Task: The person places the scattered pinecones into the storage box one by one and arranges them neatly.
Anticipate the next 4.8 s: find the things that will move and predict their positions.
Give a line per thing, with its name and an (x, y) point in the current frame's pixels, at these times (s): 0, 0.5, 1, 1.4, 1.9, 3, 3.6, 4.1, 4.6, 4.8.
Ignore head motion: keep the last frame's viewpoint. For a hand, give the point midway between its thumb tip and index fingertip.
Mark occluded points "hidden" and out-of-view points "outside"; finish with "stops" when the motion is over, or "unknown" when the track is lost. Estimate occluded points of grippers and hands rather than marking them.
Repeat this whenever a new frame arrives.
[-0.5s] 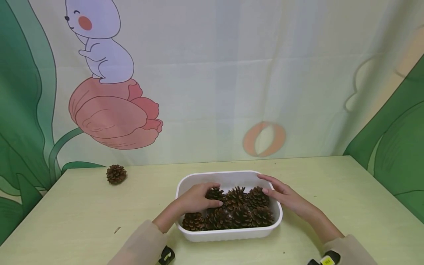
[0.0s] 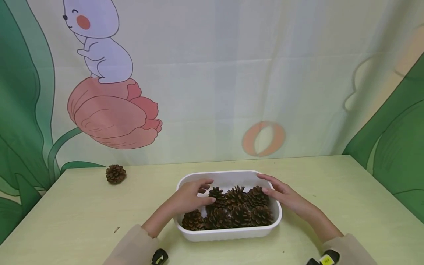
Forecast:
brown pinecone: (115, 174) (115, 174) (115, 174) (115, 174) (115, 174) (115, 174) (117, 175) (120, 177) (125, 178) (127, 177)
left hand: (214, 185) (196, 175) (170, 170) (150, 165) (135, 159) (129, 159) (127, 164) (130, 168) (135, 168) (138, 167)

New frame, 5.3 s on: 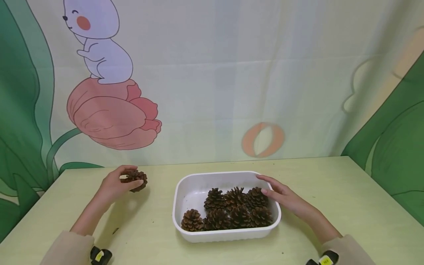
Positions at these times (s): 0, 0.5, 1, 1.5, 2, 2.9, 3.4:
brown pinecone: (136, 180) (150, 184) (166, 184) (181, 186) (191, 191) (193, 199) (193, 200)
left hand: (146, 171) (159, 174) (172, 176) (186, 179) (195, 184) (198, 191) (198, 192)

